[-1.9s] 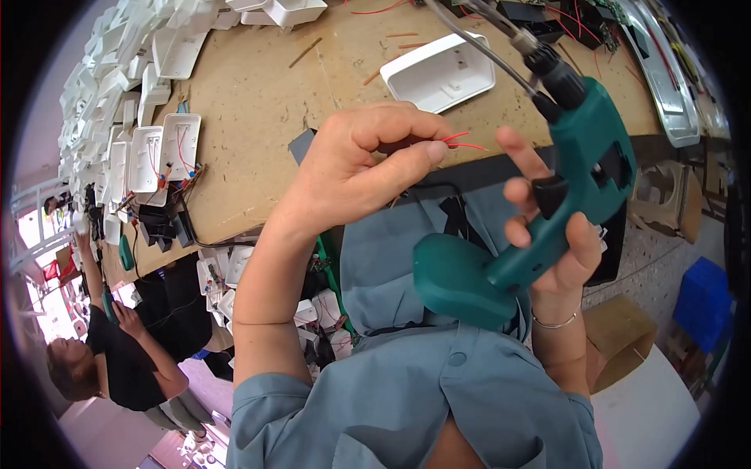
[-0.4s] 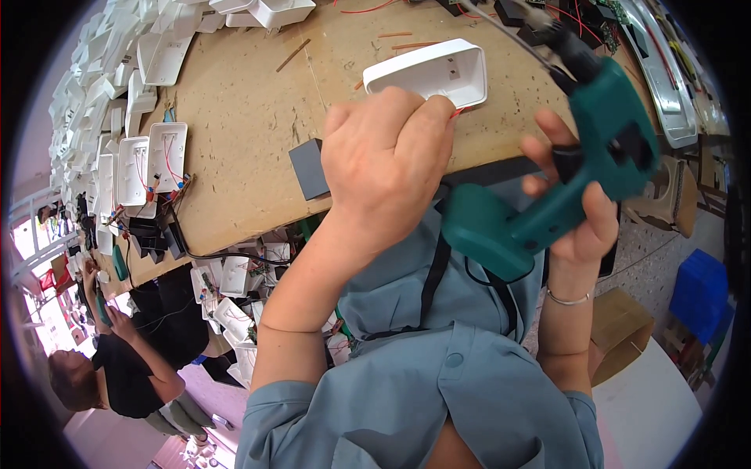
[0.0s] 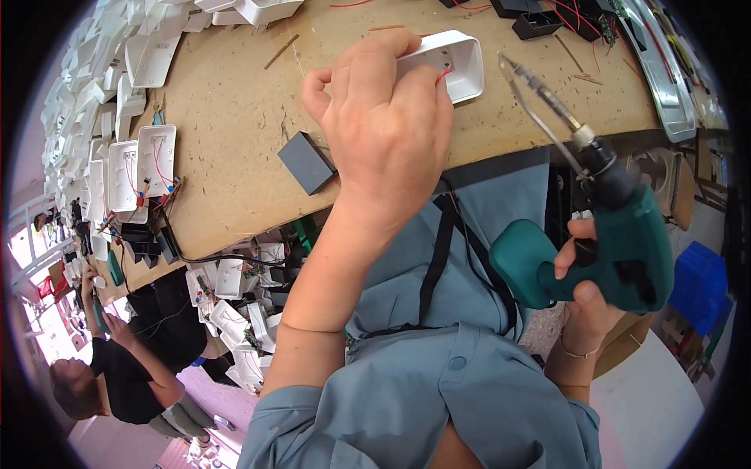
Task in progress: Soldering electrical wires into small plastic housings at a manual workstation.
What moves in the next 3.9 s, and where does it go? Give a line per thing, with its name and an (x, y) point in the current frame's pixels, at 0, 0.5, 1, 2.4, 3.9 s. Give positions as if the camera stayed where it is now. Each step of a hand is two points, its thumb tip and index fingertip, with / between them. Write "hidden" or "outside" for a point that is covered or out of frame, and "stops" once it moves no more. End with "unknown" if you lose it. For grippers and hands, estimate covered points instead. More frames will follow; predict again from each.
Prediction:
green soldering gun: (622, 240) (590, 227) (585, 208) (591, 206) (572, 127)
right hand: (585, 287)/(593, 211) (550, 265)/(570, 201) (547, 249)/(564, 190) (549, 250)/(574, 185) (593, 164)/(536, 78)

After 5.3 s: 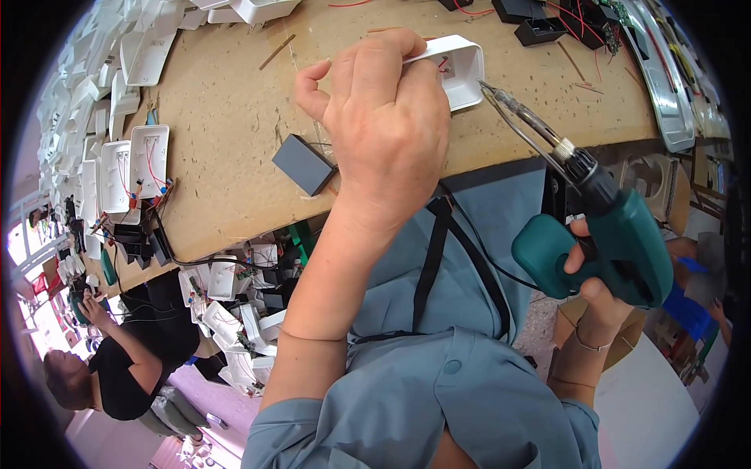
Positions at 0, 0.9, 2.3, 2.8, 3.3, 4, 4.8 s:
green soldering gun: (620, 240) (598, 201) (599, 205) (597, 203) (597, 206) (623, 225) (639, 227)
white plastic housing: (439, 68) (437, 70) (435, 68) (435, 68) (429, 66) (421, 64) (44, 206)
black box with wired circuit board: (304, 164) (304, 163) (304, 164) (304, 164) (301, 163) (296, 163) (120, 233)
left hand: (420, 77)/(421, 79) (420, 76)/(421, 77) (422, 79)/(423, 74) (424, 78)/(425, 64) unknown
right hand: (588, 289)/(597, 212) (559, 240)/(575, 181) (556, 246)/(581, 189) (557, 245)/(581, 182) (555, 251)/(577, 188) (580, 270)/(601, 197) (610, 264)/(628, 198)

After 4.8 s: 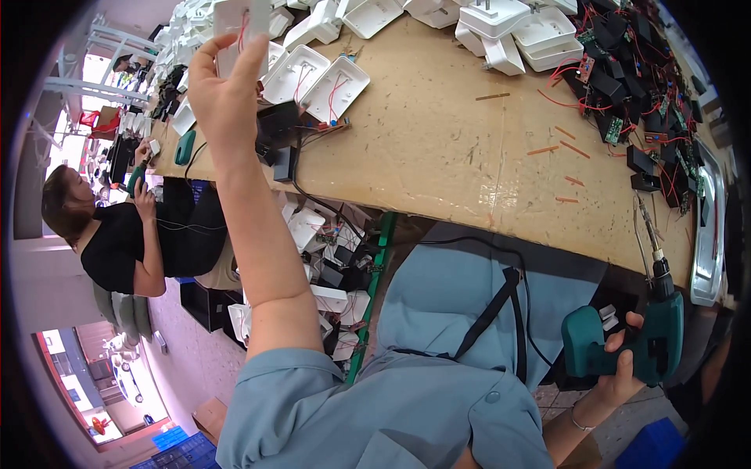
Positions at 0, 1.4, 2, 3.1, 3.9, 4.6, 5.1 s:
green soldering gun: (652, 334) (659, 346) (658, 353) (665, 341) (665, 322) (642, 256) (657, 273)
white plastic housing: (241, 29) (305, 59) stops
white plastic housing: hidden outside (586, 199) stops
black box with wired circuit board: hidden hidden hidden (513, 65) (451, 80) (455, 154) (478, 173)
left hand: (264, 42)/(241, 37) outside (587, 164)/(604, 146) outside outside (546, 222)/(557, 216) (573, 240)/(580, 234)
right hand: (626, 352)/(651, 314) (635, 365)/(662, 324) (635, 369)/(663, 333) (640, 359)/(666, 324) (639, 349)/(661, 302) (634, 272)/(635, 223) (644, 299)/(647, 245)

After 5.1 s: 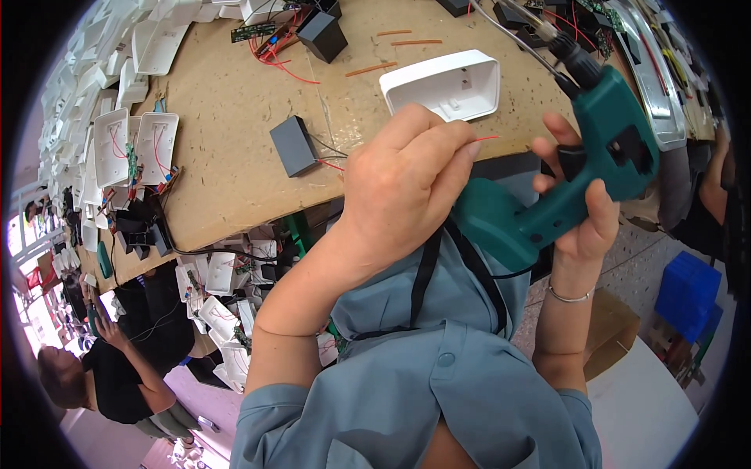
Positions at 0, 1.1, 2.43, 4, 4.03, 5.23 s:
green soldering gun: (604, 141) (577, 247) (575, 227) (575, 231) (574, 231) (602, 265)
white plastic housing: (441, 88) (454, 82) (455, 79) (453, 78) (451, 78) (435, 90)
black box with wired circuit board: (295, 145) (296, 145) (295, 145) (294, 146) (294, 146) (284, 131)
left hand: (462, 151)/(466, 140) (438, 100)/(431, 104) (444, 94)/(443, 85) (442, 95)/(439, 89) (439, 96)/(435, 92) (338, 158)/(330, 146)
right hand: (599, 183)/(575, 110) (530, 284)/(552, 229) (531, 268)/(555, 221) (529, 273)/(559, 216) (530, 273)/(560, 217) (555, 301)/(580, 235)

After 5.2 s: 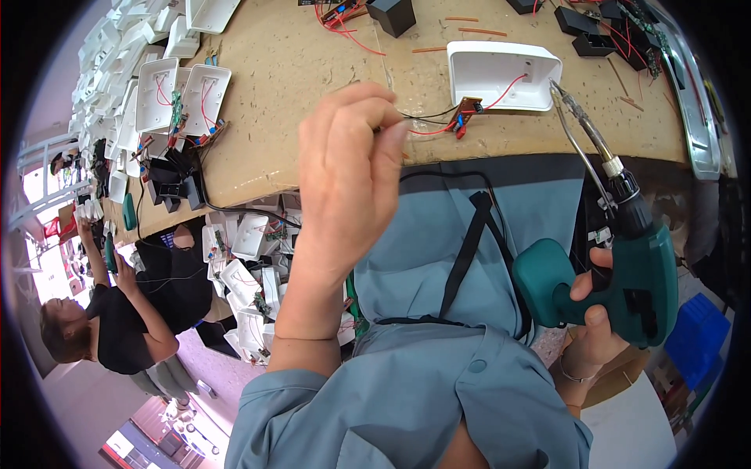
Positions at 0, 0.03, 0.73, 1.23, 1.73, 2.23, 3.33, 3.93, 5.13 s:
green soldering gun: (637, 276) (638, 273) (639, 208) (646, 213) (646, 211) (648, 212) (621, 182) (593, 158) (632, 262)
white plastic housing: (503, 76) (503, 76) (503, 76) (503, 76) (503, 76) (503, 76) (503, 76) (503, 76) (530, 73)
black box with wired circuit board: (347, 93) (347, 92) (360, 112) (363, 113) (363, 113) (367, 112) (366, 111) (366, 111) (375, 108)
left hand: (397, 129)/(393, 115) (405, 132)/(401, 117) (507, 161)/(509, 108) (502, 170)/(515, 136) (499, 163)/(513, 139) (503, 159)/(512, 149) (509, 176)/(508, 141) (506, 173)/(507, 154) (547, 53)/(543, 48)
right hand: (591, 305)/(619, 244) (592, 306)/(619, 244) (605, 265)/(617, 172) (611, 264)/(625, 178) (613, 262)/(626, 177) (613, 263)/(629, 178) (610, 236)/(592, 148) (599, 206)/(547, 141) (597, 299)/(614, 238)

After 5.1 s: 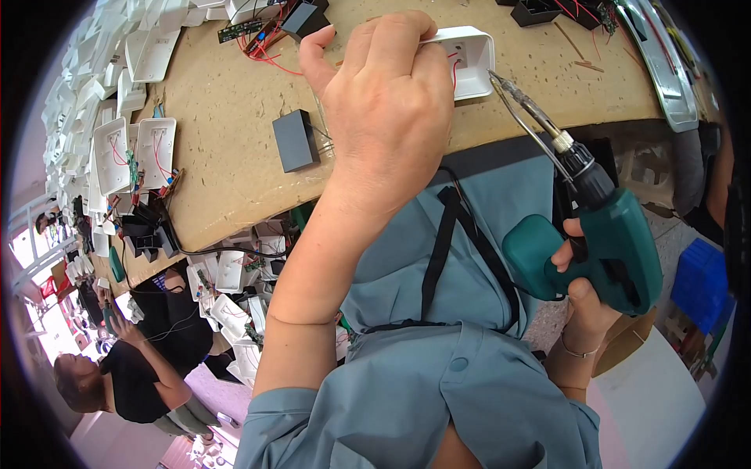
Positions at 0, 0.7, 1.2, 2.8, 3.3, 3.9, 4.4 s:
green soldering gun: (613, 240) (605, 230) (598, 222) (592, 209) (594, 212) (592, 206) (603, 227)
left hand: (473, 35)/(465, 31) (433, 64)/(429, 71) (446, 64)/(436, 60) stops
right hand: (577, 287)/(590, 216) (563, 272)/(576, 209) (553, 260)/(570, 199) (545, 247)/(579, 202) (546, 256)/(575, 193) (545, 249)/(573, 193) (554, 266)/(580, 202)

